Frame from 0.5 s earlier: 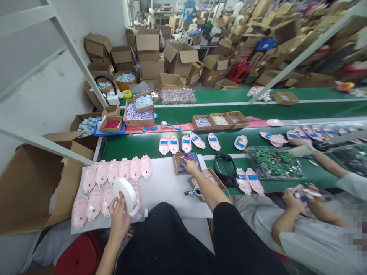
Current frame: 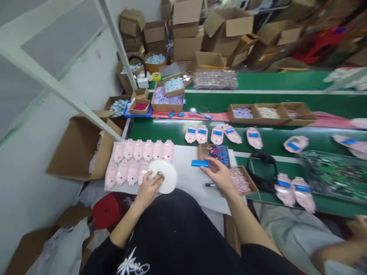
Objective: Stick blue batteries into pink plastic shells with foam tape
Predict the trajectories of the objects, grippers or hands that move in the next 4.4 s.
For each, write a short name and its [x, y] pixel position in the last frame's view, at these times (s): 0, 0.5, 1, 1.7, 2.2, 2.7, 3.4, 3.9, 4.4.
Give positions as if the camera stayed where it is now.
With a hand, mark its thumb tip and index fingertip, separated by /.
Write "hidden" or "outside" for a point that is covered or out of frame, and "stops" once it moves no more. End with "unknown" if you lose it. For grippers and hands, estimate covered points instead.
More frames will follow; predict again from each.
white foam tape roll: [162, 176] [162, 182] [158, 181] [156, 176] [147, 186] [142, 187] [141, 189] [143, 183] [145, 187]
pink plastic shell: [168, 150] [168, 150] [168, 150] [168, 150] [168, 150] [168, 151] [185, 132] [187, 135] [187, 135]
blue battery: [200, 163] [183, 173] [174, 172] [216, 137] [170, 144] [166, 146] [184, 129] [187, 132] [187, 132]
left hand: [151, 186]/[162, 177] [151, 190]/[163, 184] [150, 189]/[161, 182] [148, 186]/[159, 177] [142, 202]/[150, 187] [137, 203]/[144, 187] [142, 201]/[141, 189] [142, 196]/[143, 184] [142, 202]/[146, 187]
right hand: [200, 166]/[201, 158] [183, 174]/[179, 162] [177, 171]/[176, 163] [209, 137]/[214, 134] [171, 149]/[170, 145] [170, 149]/[168, 149] [186, 140]/[187, 136] [202, 163]/[202, 161] unknown

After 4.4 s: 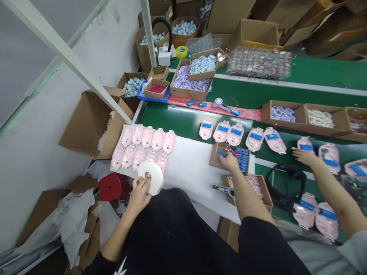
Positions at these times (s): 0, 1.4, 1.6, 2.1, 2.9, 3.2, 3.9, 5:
white foam tape roll: [151, 177] [146, 181] [124, 180] [117, 182] [129, 172] [133, 171] [142, 172] [138, 157]
pink plastic shell: [161, 163] [161, 163] [161, 163] [161, 163] [162, 166] [185, 145] [208, 128] [208, 128]
pink plastic shell: [169, 141] [169, 141] [169, 141] [169, 141] [169, 141] [169, 141] [177, 131] [177, 146]
blue battery: hidden [172, 158] [158, 159] [157, 163] [177, 147] [184, 141] [208, 125] [208, 125]
left hand: [146, 191]/[152, 178] [138, 192]/[148, 182] [126, 191]/[128, 180] [117, 193]/[120, 182] [129, 185]/[132, 174] [134, 183]/[135, 173] [142, 183]/[143, 173] [143, 168]/[138, 157]

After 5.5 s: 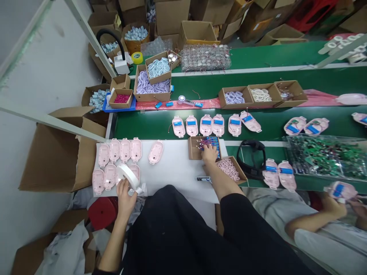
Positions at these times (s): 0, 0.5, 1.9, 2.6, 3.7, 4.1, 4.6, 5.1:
white foam tape roll: [122, 179] [129, 178] [132, 194] [122, 192] [126, 183] [132, 185] [126, 190] [125, 190]
pink plastic shell: [156, 152] [156, 152] [156, 152] [156, 152] [158, 169] [157, 171] [155, 173] [155, 173]
blue battery: hidden hidden [128, 204] [155, 152] [155, 163] [160, 166] [157, 171] [156, 170]
right hand: [203, 150]/[203, 147] [204, 150]/[205, 150] [143, 200]/[141, 189] [158, 154]/[160, 148] [162, 167]/[162, 161] [165, 169]/[165, 162] [161, 171]/[164, 166] [160, 169]/[163, 168]

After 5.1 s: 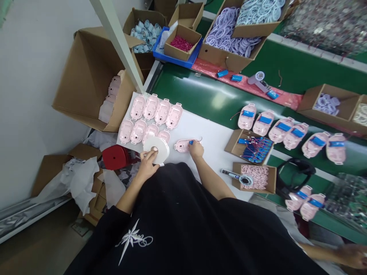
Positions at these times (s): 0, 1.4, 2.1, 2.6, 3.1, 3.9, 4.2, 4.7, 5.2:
white foam tape roll: [155, 150] [158, 149] [156, 157] [164, 146] [161, 148] [153, 152] [173, 156] [172, 164] [148, 164]
pink plastic shell: [184, 145] [194, 145] [204, 139] [241, 107] [245, 112] stops
blue battery: [191, 143] [192, 142] [204, 134] [243, 104] [247, 109] stops
blue battery: hidden hidden hidden hidden hidden [240, 139] [199, 161] [190, 161] [182, 143]
left hand: [157, 163]/[158, 152] [158, 163]/[160, 151] [161, 168]/[159, 158] [168, 160]/[166, 150] unknown
right hand: [190, 144]/[192, 143] [193, 147]/[195, 138] [208, 140]/[206, 140] [236, 112]/[240, 110] [183, 172]/[180, 170] [239, 138]/[240, 135] [202, 162]/[197, 152] [189, 167]/[184, 155] [180, 146]/[179, 143]

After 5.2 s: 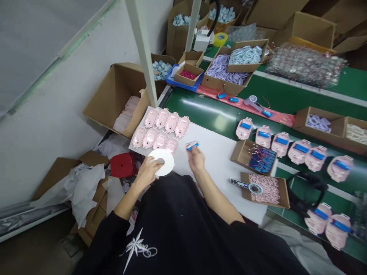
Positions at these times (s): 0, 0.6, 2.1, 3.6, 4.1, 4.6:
white foam tape roll: [161, 162] [130, 168] [168, 158] hidden hidden [183, 141]
pink plastic shell: [171, 145] [171, 145] hidden [244, 126] stops
blue battery: [192, 146] [170, 145] hidden [246, 123] stops
left hand: [152, 173]/[164, 164] [128, 181]/[133, 169] [168, 168]/[168, 159] unknown
right hand: [191, 146]/[190, 146] [172, 148]/[171, 147] unknown

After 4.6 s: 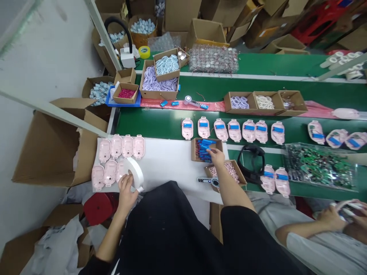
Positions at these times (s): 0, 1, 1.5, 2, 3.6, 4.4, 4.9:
white foam tape roll: [135, 173] [130, 195] [123, 201] [109, 203] [123, 160] [141, 184] [154, 201]
blue battery: [207, 149] [138, 187] [148, 160] [139, 144] [184, 122] stops
blue battery: hidden hidden hidden hidden hidden [226, 142] [179, 194]
left hand: [138, 184]/[134, 175] [121, 209]/[132, 198] [112, 214]/[123, 203] [106, 219]/[111, 203] [132, 169]/[129, 161] unknown
right hand: [207, 149]/[210, 150] [138, 194]/[138, 180] [141, 167]/[145, 160] [143, 147]/[140, 143] [143, 192]/[144, 178] [221, 142]/[221, 142] [177, 200]/[176, 187]

